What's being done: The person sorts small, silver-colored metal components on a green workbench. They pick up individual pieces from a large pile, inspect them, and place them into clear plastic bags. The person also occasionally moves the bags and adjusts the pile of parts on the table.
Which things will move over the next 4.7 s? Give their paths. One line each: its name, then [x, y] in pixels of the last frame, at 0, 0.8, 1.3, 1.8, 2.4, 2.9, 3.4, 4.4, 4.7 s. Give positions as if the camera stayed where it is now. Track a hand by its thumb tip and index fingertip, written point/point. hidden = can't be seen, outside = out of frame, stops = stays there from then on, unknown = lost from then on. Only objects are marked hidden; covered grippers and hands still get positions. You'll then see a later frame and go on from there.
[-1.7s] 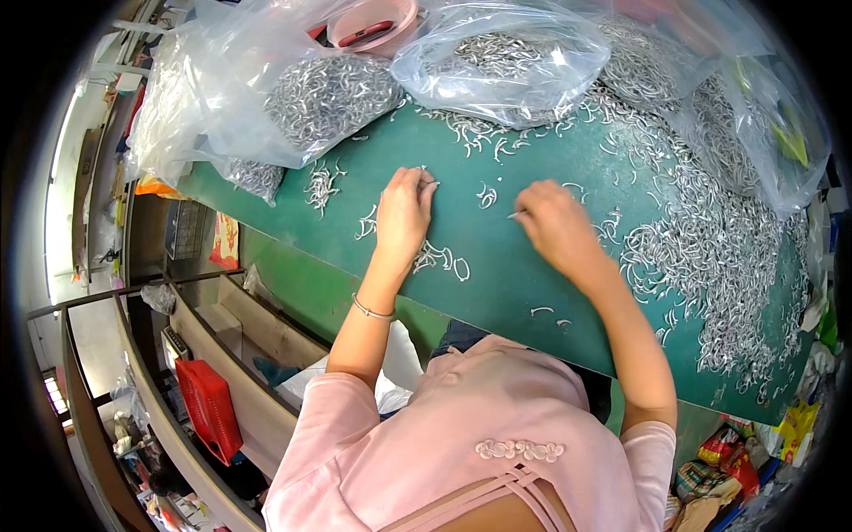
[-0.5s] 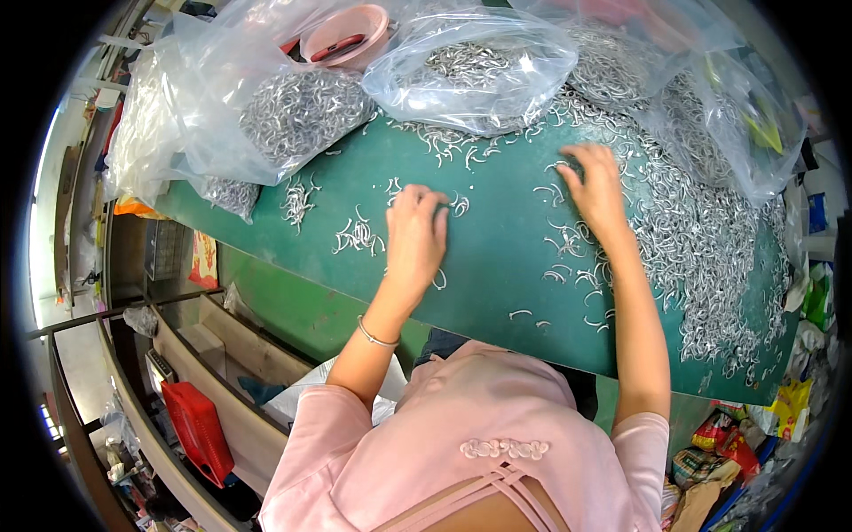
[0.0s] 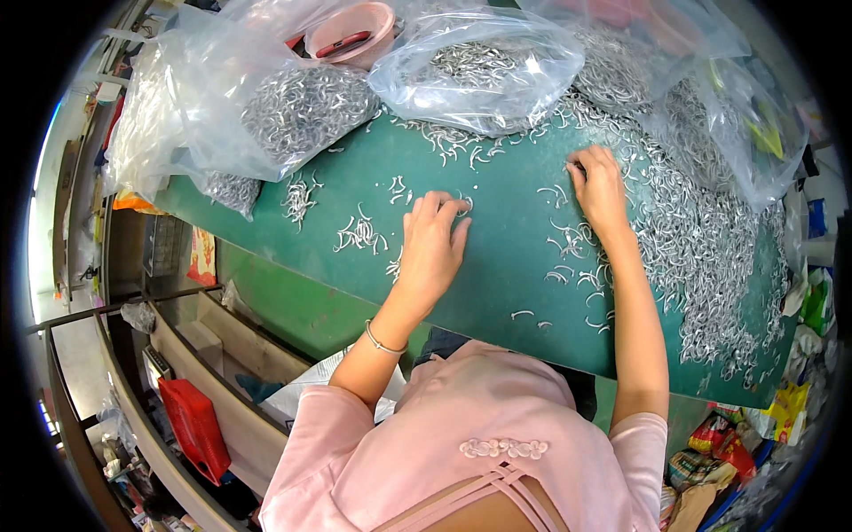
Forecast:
left hand: [461, 224]/[462, 207] [415, 205]/[409, 183] [479, 208]/[482, 188] [588, 194]/[587, 185] [550, 193]/[555, 181] [479, 195]/[484, 186] [603, 199]/[604, 186] [585, 188]/[589, 178] [568, 172]/[568, 163]
right hand: [570, 168]/[574, 163] [493, 182]/[495, 171] [614, 185]/[616, 181] [623, 195]/[625, 189] [616, 196]/[621, 192] [620, 201]/[625, 202] [626, 203]/[628, 198] [610, 193]/[613, 186] [602, 192]/[604, 185]

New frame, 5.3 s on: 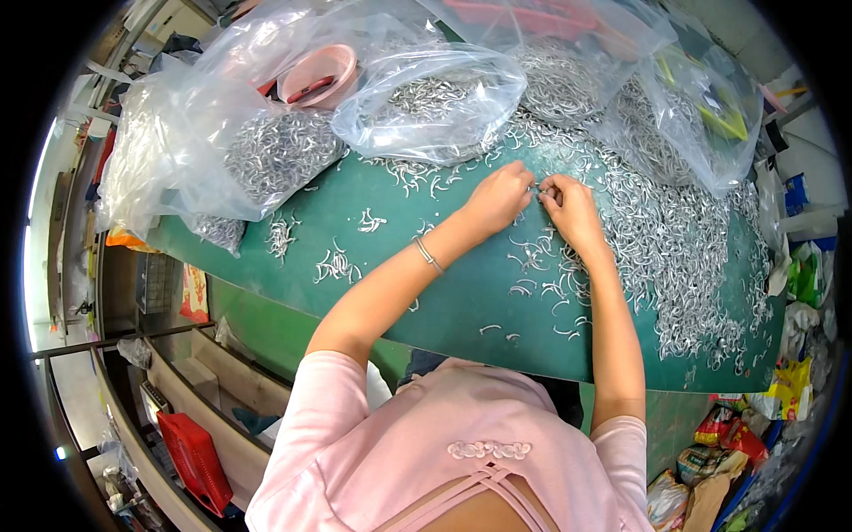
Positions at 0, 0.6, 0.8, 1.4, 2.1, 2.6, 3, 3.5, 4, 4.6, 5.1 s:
small bunch of curved silver metal pieces: [515, 214] [515, 214] [515, 214] [515, 214] [515, 214] [527, 234] [524, 238] [541, 241] [544, 244] [541, 254] [540, 243]
left hand: [528, 198]/[531, 182] [431, 209]/[438, 206] [381, 213]/[384, 208] [383, 224]/[380, 206] [486, 257]/[494, 233] [514, 236]/[530, 224] [500, 253]/[509, 239] [538, 253]/[540, 243] [547, 248]/[547, 239] [546, 243]/[556, 243] [557, 246]/[560, 236]
right hand: [545, 199]/[545, 190] [434, 217]/[435, 209] [387, 219]/[388, 211] [449, 237]/[452, 226] [556, 267]/[558, 251] [563, 236]/[568, 227] [562, 235]/[564, 224] [585, 243]/[585, 241] [578, 233]/[580, 229] [572, 238]/[577, 229] [566, 235]/[565, 232]

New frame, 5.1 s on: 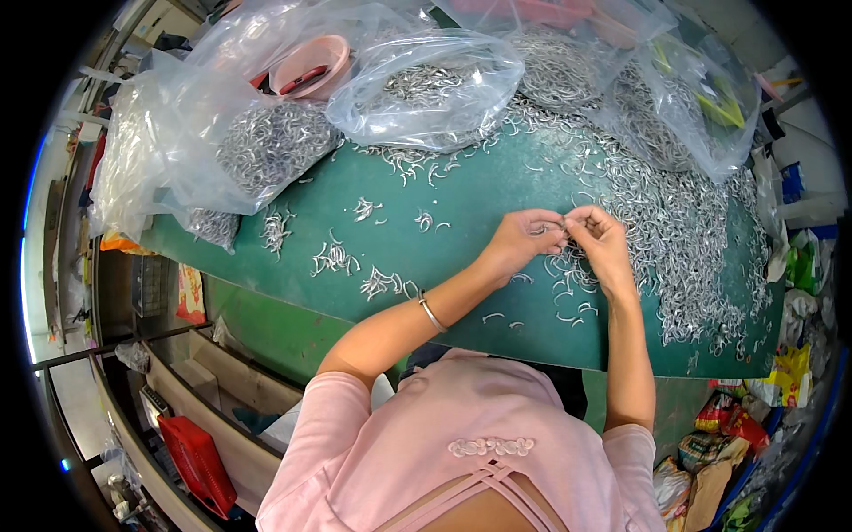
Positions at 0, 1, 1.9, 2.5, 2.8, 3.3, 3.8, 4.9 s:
small bunch of curved silver metal pieces: [541, 229] [367, 208] [357, 204] stops
few curved silver metal pieces: hidden [523, 221] [523, 221] [533, 226] [529, 223] [523, 229] hidden [536, 201]
left hand: [559, 232]/[561, 222] [363, 209]/[377, 190] [498, 236]/[506, 213] [522, 233]/[527, 224] [523, 227]/[528, 217] [518, 236]/[521, 227] [548, 220]/[554, 212] [547, 211]/[551, 203]
right hand: [567, 220]/[566, 218] [461, 218]/[458, 210] [560, 285]/[574, 243] [591, 225]/[595, 216] [608, 231]/[611, 224] [599, 215]/[601, 215] [614, 225]/[607, 217] [597, 216]/[590, 213]

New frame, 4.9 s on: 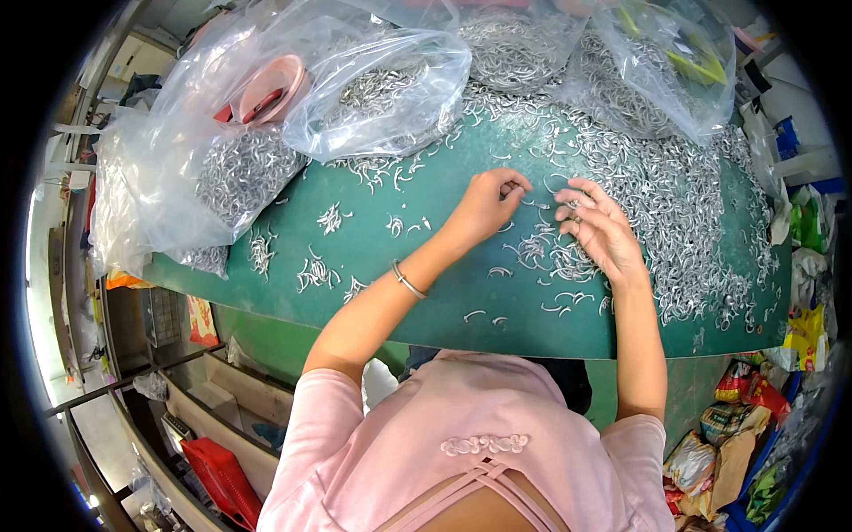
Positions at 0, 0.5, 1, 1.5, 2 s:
handful of curved silver metal pieces: [574, 209] [579, 207] [565, 220] [561, 221] [512, 230]
few curved silver metal pieces: [506, 190] [516, 197] [501, 204] [513, 211] hidden
left hand: [522, 198]/[526, 189] [523, 202]/[523, 195] [519, 209]/[522, 203] [519, 208]/[532, 189] [451, 215]/[468, 201]
right hand: [573, 198]/[566, 195] [565, 208]/[567, 207] [566, 204]/[550, 195] [562, 199]/[545, 201] [538, 200]/[499, 204]

